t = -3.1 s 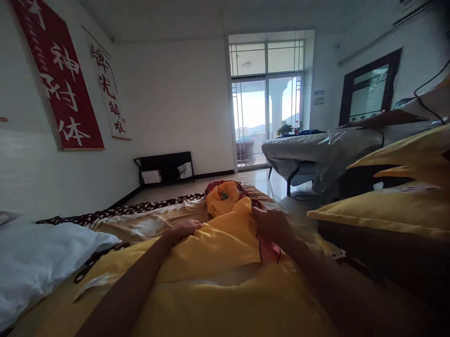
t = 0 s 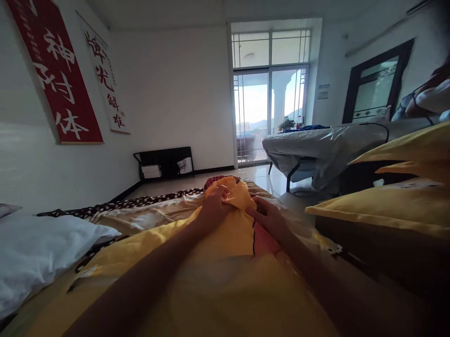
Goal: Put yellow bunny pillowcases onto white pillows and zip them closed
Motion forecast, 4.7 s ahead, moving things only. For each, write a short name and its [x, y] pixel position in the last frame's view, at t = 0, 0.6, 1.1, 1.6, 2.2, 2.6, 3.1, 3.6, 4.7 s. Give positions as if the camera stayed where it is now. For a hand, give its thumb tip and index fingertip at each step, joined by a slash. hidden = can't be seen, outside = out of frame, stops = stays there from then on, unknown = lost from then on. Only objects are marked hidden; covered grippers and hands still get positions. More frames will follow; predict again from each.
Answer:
pillow in yellow bunny pillowcase: [207, 276] [210, 276] [206, 275] [207, 276] [210, 276] [211, 275] [205, 271] [180, 265] [140, 272]
left hand: [235, 205]/[231, 203] [246, 198]/[244, 201] [243, 194]/[242, 193] [247, 194]/[246, 192] [242, 192]/[243, 190] [236, 183]/[237, 187] [226, 173]/[221, 181] [208, 160]/[201, 168] [195, 140]/[179, 148]
right hand: [242, 207]/[243, 209] [251, 195]/[249, 198] [251, 205]/[256, 215] [245, 204]/[244, 212] [241, 203]/[242, 198] [240, 208]/[244, 212] [240, 207]/[243, 216] [249, 215]/[246, 224] [255, 242]/[259, 250]

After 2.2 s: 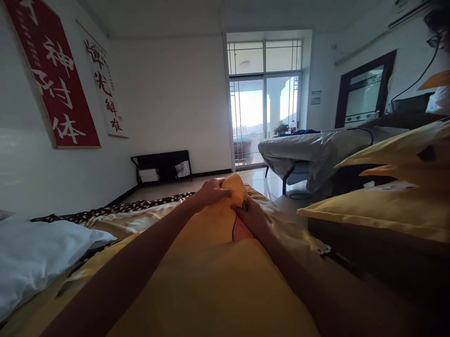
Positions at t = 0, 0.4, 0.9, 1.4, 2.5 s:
pillow in yellow bunny pillowcase: [200, 276] [202, 276] [196, 272] [173, 267] [132, 272]
left hand: [232, 195]/[233, 193] [227, 186]/[229, 190] [218, 177]/[214, 184] [201, 164]/[194, 172] [187, 146]/[172, 153]
right hand: [232, 206]/[233, 201] [232, 210]/[235, 214] [231, 209]/[235, 218] [240, 217]/[237, 226] [247, 244]/[252, 252]

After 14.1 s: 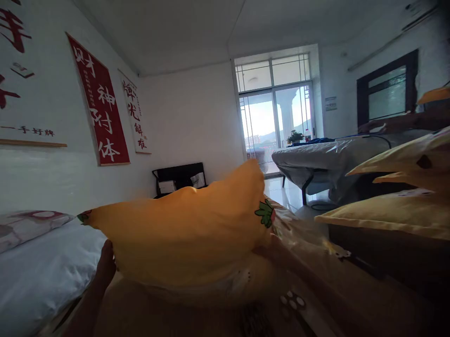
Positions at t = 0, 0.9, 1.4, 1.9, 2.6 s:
pillow in yellow bunny pillowcase: [186, 239] [205, 255] [200, 263] [190, 328] [197, 301]
right hand: [252, 250]/[250, 243] [276, 218]/[278, 218] [287, 205]/[284, 209] [260, 225]/[257, 225] [232, 257]/[226, 253]

